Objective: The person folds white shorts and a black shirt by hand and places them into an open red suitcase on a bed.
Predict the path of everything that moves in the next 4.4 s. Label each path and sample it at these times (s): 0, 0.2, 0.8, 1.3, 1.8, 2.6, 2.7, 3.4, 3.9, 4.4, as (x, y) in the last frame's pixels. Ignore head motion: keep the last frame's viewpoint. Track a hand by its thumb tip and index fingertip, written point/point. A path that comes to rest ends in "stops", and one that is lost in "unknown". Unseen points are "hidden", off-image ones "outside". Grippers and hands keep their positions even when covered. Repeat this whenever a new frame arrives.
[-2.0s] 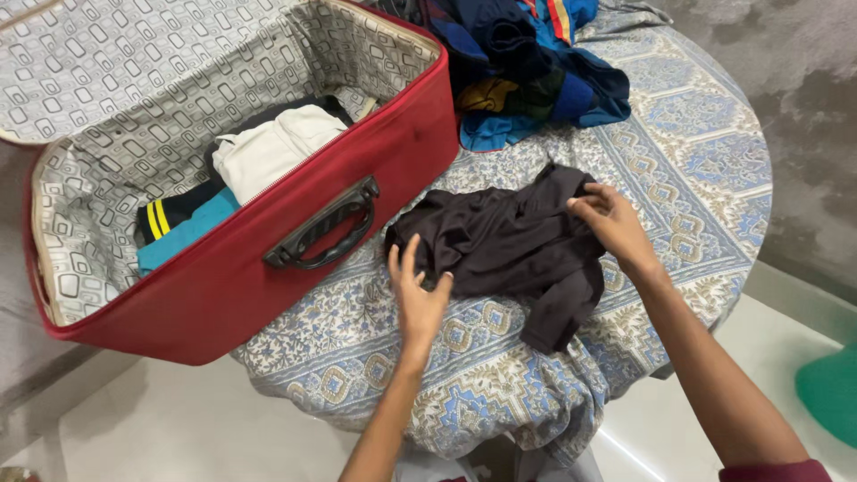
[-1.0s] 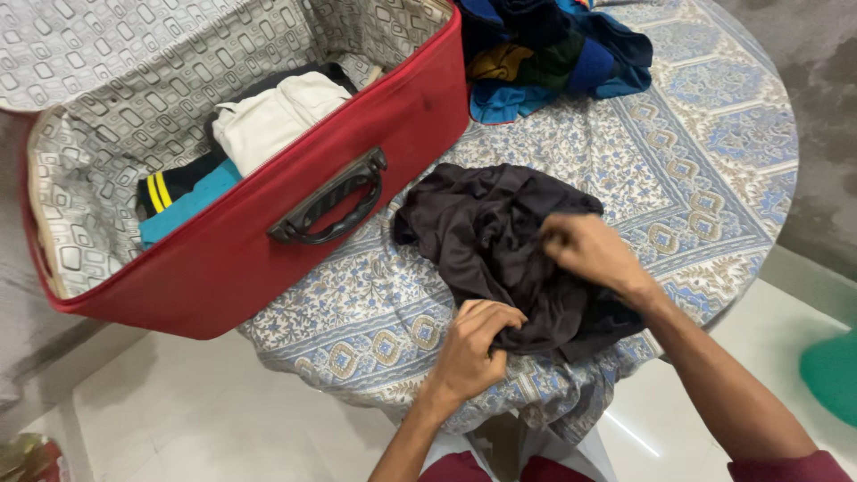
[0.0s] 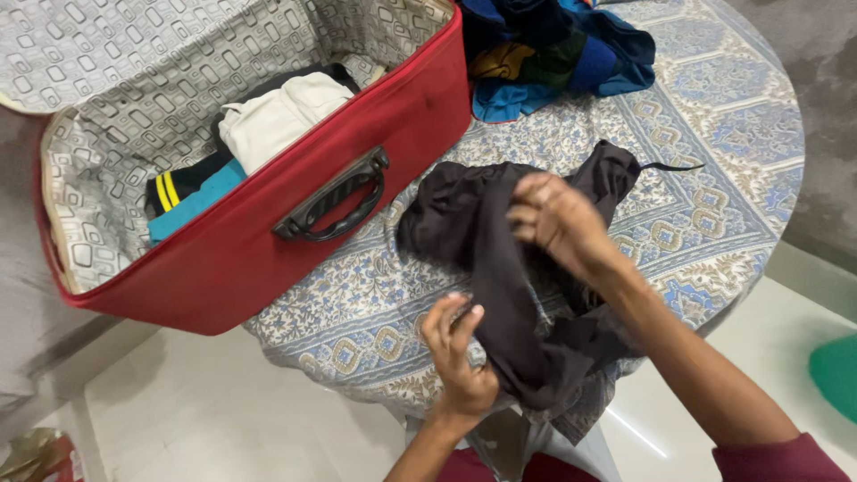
black garment: (522, 261) (534, 239) (541, 252) (537, 254) (528, 255) (537, 225) (533, 230) (531, 241) (523, 244) (519, 244)
left hand: (494, 331)/(468, 302) (485, 314)/(464, 275) (515, 314)/(498, 312) (467, 221)/(447, 197) (469, 263)/(435, 205) (522, 264)/(520, 249) (513, 260)/(521, 253) (487, 289)/(503, 278) (469, 288)/(454, 240) (480, 271)/(425, 231)
right hand: (543, 199)/(529, 190) (565, 159)/(567, 104) (542, 216)/(542, 172) (557, 203)/(564, 182) (547, 224)/(539, 196) (549, 248)/(550, 240) (535, 266)/(531, 257) (532, 267)/(549, 210) (535, 251)/(515, 258) (537, 231)/(540, 192)

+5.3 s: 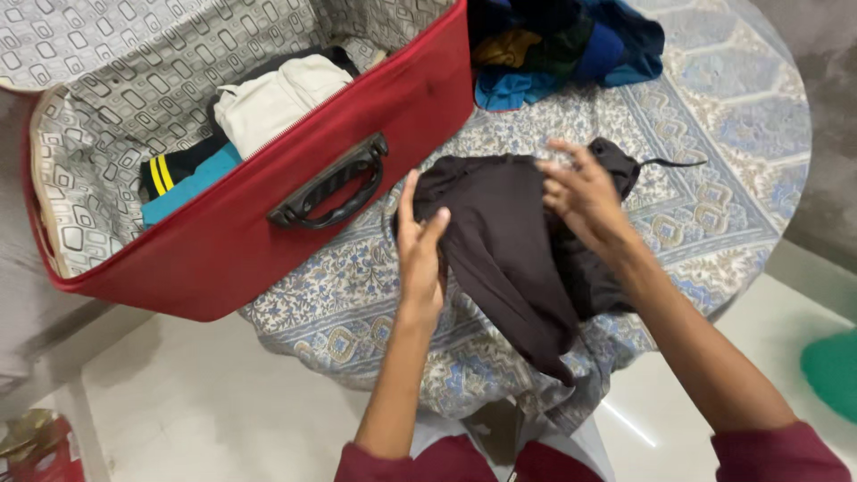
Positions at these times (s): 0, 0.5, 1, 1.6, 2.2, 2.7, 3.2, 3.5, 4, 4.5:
left hand: (457, 230)/(427, 188) (464, 292)/(436, 224) (464, 269)/(440, 217) (456, 252)/(416, 217) (463, 267)/(447, 226) (473, 293)/(430, 252) (452, 308)/(436, 255) (463, 294)/(443, 248) (444, 258)/(446, 233) (531, 295)/(527, 255)
right hand: (552, 181)/(552, 152) (526, 237)/(541, 194) (536, 251)/(521, 256) (539, 240)/(550, 185) (538, 245)/(552, 203) (544, 263)/(561, 210) (554, 269)/(556, 227) (606, 215)/(647, 183) (652, 190)/(661, 163) (616, 220)/(632, 176)

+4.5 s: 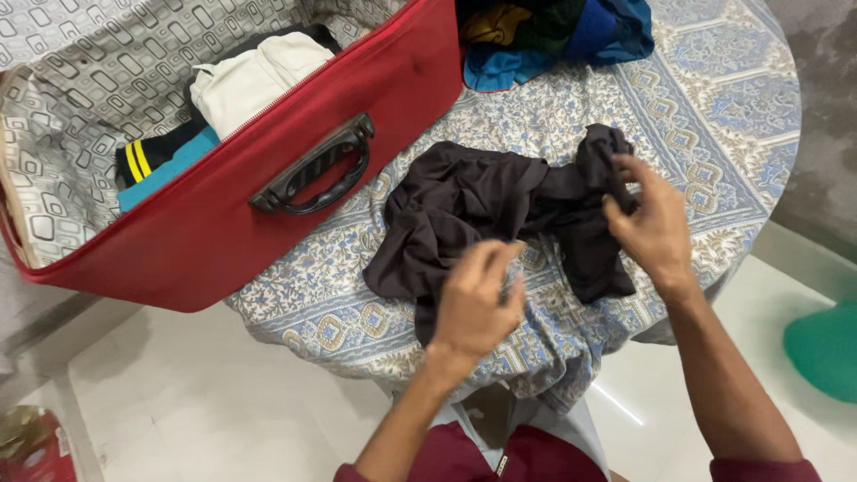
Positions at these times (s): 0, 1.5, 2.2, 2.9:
black garment: (498, 208) (513, 219) (489, 210) (486, 207)
left hand: (518, 278)/(513, 238) (545, 278)/(546, 249) (512, 226)/(487, 176) (539, 253)/(514, 185)
right hand: (601, 201)/(617, 157) (622, 130)/(621, 90) (552, 243)/(555, 241) (595, 198)/(596, 141)

